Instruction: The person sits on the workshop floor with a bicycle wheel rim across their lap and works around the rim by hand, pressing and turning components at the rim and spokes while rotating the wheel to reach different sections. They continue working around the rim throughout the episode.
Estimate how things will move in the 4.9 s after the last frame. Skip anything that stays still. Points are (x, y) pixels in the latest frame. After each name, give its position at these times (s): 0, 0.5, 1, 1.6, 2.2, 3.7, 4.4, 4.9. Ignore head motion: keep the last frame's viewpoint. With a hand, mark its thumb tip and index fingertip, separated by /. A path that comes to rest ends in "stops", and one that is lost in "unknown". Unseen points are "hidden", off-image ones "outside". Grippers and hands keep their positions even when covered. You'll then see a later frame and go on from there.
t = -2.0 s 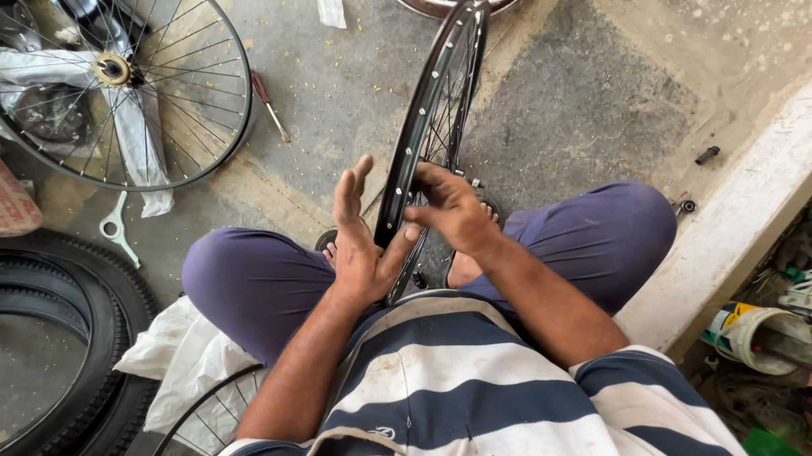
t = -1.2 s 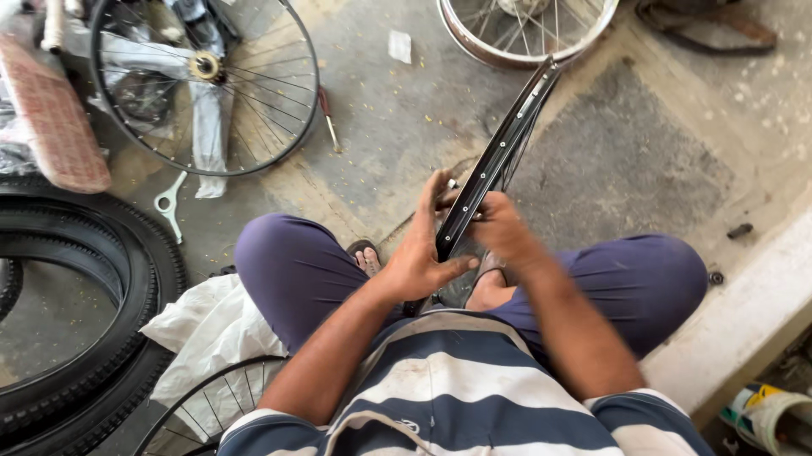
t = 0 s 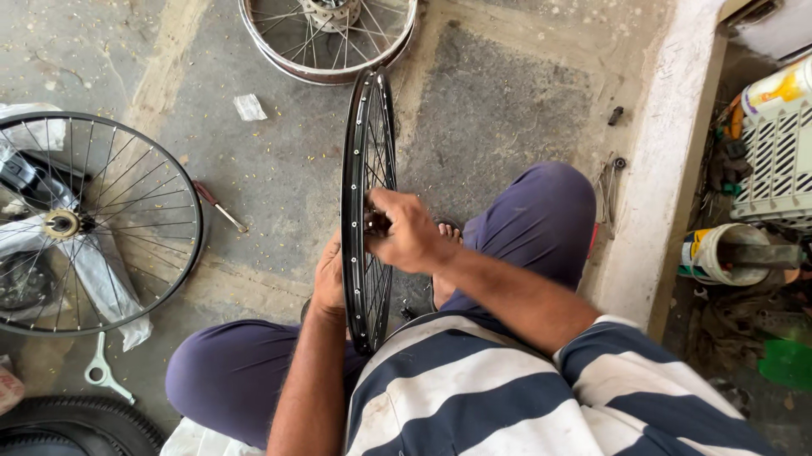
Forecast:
black spoked bicycle wheel: (369, 213) (375, 212) (366, 213) (364, 207) (366, 202) (344, 182) (343, 170) (346, 170)
small metal spoke key: (377, 223) (387, 216) (386, 225) (383, 217) (386, 213) (345, 193) (338, 194) (341, 185)
left hand: (354, 239)/(365, 225) (346, 231)/(358, 214) (356, 219)/(376, 219) (352, 231)/(378, 212) (353, 215)/(373, 204) (337, 243)/(309, 191) (336, 232)/(307, 184) (344, 233)/(314, 185)
right hand: (361, 232)/(364, 211) (362, 223)/(377, 210) (372, 250)/(354, 213) (353, 228)/(353, 208) (347, 221)/(377, 213) (353, 181)/(342, 180) (338, 199)/(324, 173) (342, 189)/(344, 173)

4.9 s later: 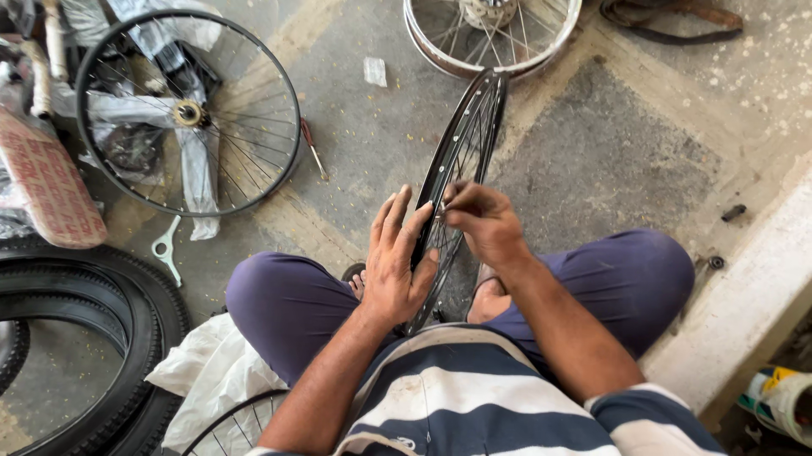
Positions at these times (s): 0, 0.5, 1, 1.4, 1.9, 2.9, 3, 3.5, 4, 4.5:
black spoked bicycle wheel: (454, 200) (461, 201) (470, 192) (472, 188) (469, 180) (484, 164) stops
small metal spoke key: (443, 209) (474, 216) (478, 211) (485, 209) (476, 198) (495, 188) (498, 180) (494, 182) (501, 185) hidden
left hand: (430, 252)/(425, 204) (449, 261)/(405, 199) (460, 258)/(410, 196) (462, 253)/(416, 191) (462, 245)/(417, 184) (474, 227)/(433, 158) (475, 224)/(434, 155) (477, 231)/(443, 157) (478, 232)/(438, 161) (480, 226)/(437, 151)
right hand: (442, 213)/(449, 201) (447, 201)/(466, 191) (442, 214)/(441, 194) (461, 201)/(478, 187) (451, 209)/(440, 189) (485, 168)/(509, 147) (470, 174)/(475, 150) (467, 200)/(452, 165) (466, 175)/(491, 168) (479, 195)/(466, 158)

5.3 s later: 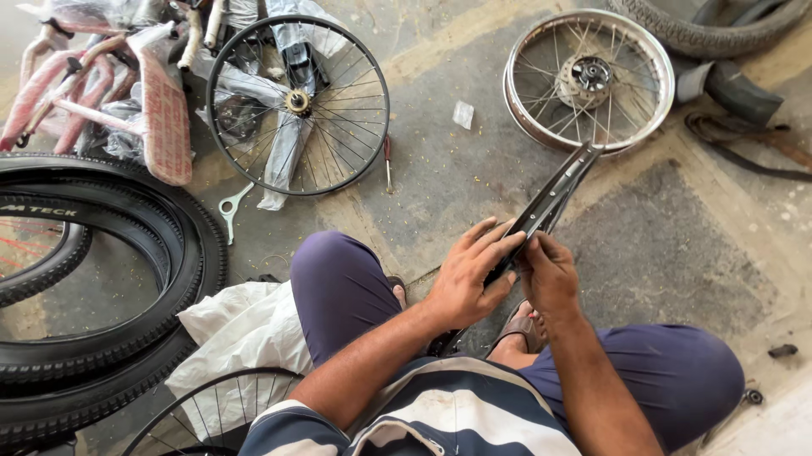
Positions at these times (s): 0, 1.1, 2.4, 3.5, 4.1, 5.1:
black spoked bicycle wheel: (514, 251) (530, 249) (529, 254) (534, 255) (539, 254) (546, 254)
small metal spoke key: hidden (523, 270) hidden hidden hidden (562, 276)
left hand: (509, 279)/(517, 232) (519, 293)/(487, 224) (514, 313)/(508, 227) (518, 256)/(541, 265) (533, 256)/(552, 274) (530, 243)/(540, 240)
right hand: (535, 246)/(525, 237) (530, 265)/(531, 258) (519, 275)/(514, 250) (525, 277)/(526, 243) (536, 283)/(537, 250) (522, 257)/(552, 258)

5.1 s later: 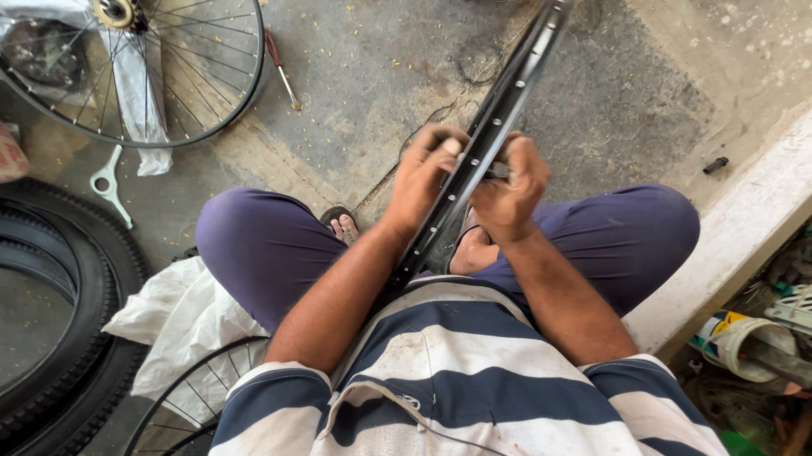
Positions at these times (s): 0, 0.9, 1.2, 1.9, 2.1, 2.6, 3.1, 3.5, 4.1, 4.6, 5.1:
black spoked bicycle wheel: (476, 149) (480, 128) (478, 127) (477, 121) (472, 118) (469, 121) (473, 123) (481, 120) (485, 121) (494, 130) (496, 130)
small metal spoke key: (496, 174) (455, 139) (447, 150) (452, 145) (459, 138) (474, 150) (490, 138) (496, 142) (506, 148) (511, 152) (516, 156)
left hand: (456, 141)/(467, 131) (462, 180)/(448, 133) (459, 179)/(441, 135) (462, 171)/(445, 127) (456, 176)/(443, 130) (465, 179)/(414, 114) (474, 182)/(420, 113) (482, 188)/(435, 118) (488, 189)/(441, 120) (494, 195)/(453, 127) (499, 195)/(460, 125)
right hand: (448, 163)/(482, 155) (469, 139)/(457, 128) (434, 159)/(445, 121) (436, 159)/(439, 122) (452, 148)/(466, 124) (473, 149)/(478, 133) (455, 134)/(480, 116) (464, 136)/(484, 108) (471, 136)/(496, 124) (474, 147)/(472, 126) (474, 139)/(509, 143)

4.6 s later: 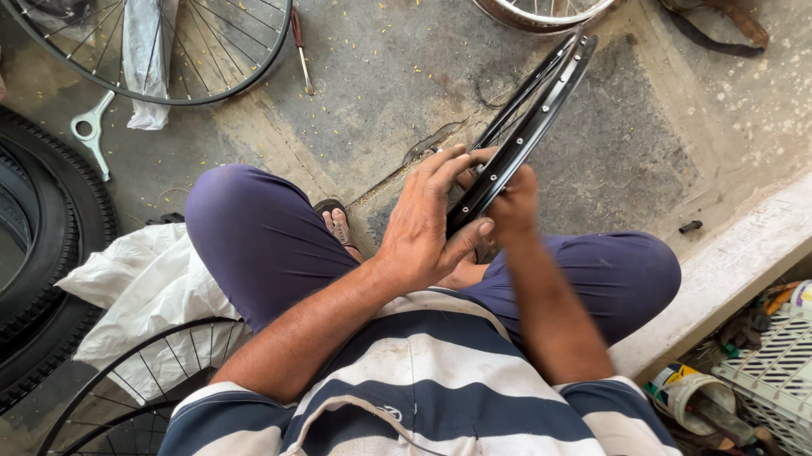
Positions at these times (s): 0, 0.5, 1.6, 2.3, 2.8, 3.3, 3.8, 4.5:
black spoked bicycle wheel: (497, 165) (500, 166) (485, 175) (483, 166) (481, 168) (473, 168) (483, 169) (489, 173)
left hand: (488, 227)/(462, 157) (493, 228)/(469, 156) (458, 265)/(445, 155) (468, 177)/(494, 161) (457, 153)/(492, 169) (465, 163)/(488, 170) (476, 172)/(497, 190) (476, 179)/(497, 196)
right hand: (474, 175)/(475, 155) (477, 169)/(509, 179) (501, 176)/(484, 154) (485, 184)/(498, 154) (467, 183)/(485, 165) (463, 194)/(468, 156) (481, 209)/(482, 165) (486, 214)/(484, 167)

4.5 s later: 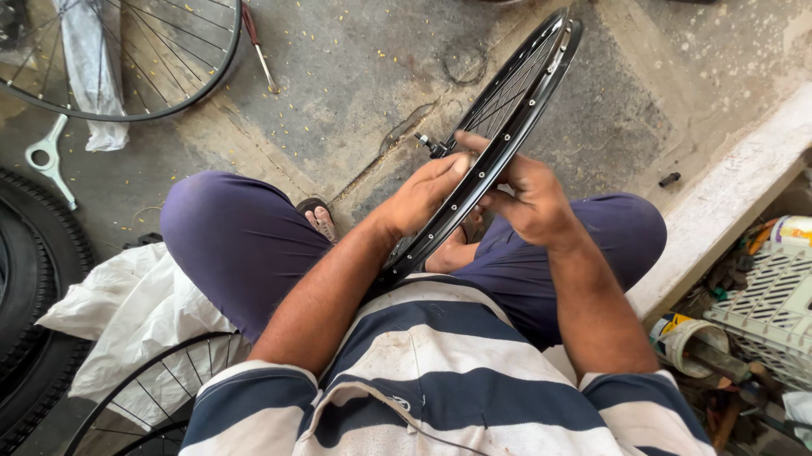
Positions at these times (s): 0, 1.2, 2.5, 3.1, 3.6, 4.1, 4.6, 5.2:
black spoked bicycle wheel: (476, 155) (476, 151) (483, 154) (481, 148) (463, 139) (469, 134) (478, 130) (477, 137)
small metal spoke key: hidden (494, 191) hidden (497, 187) (488, 145) (471, 156) (478, 155) (476, 164)
left hand: (463, 162)/(485, 176) (443, 143)/(475, 159) (466, 159)/(489, 182) (430, 121)/(472, 152) (479, 171)/(483, 64) (452, 208)/(455, 119) (452, 213)/(447, 125) (451, 214)/(426, 122)
right hand: (478, 195)/(470, 150) (446, 169)/(474, 162) (489, 191)/(486, 151) (451, 171)/(488, 170) (488, 153)/(486, 136) (481, 133)/(461, 134) (482, 145)/(480, 136) (472, 167)/(483, 145)

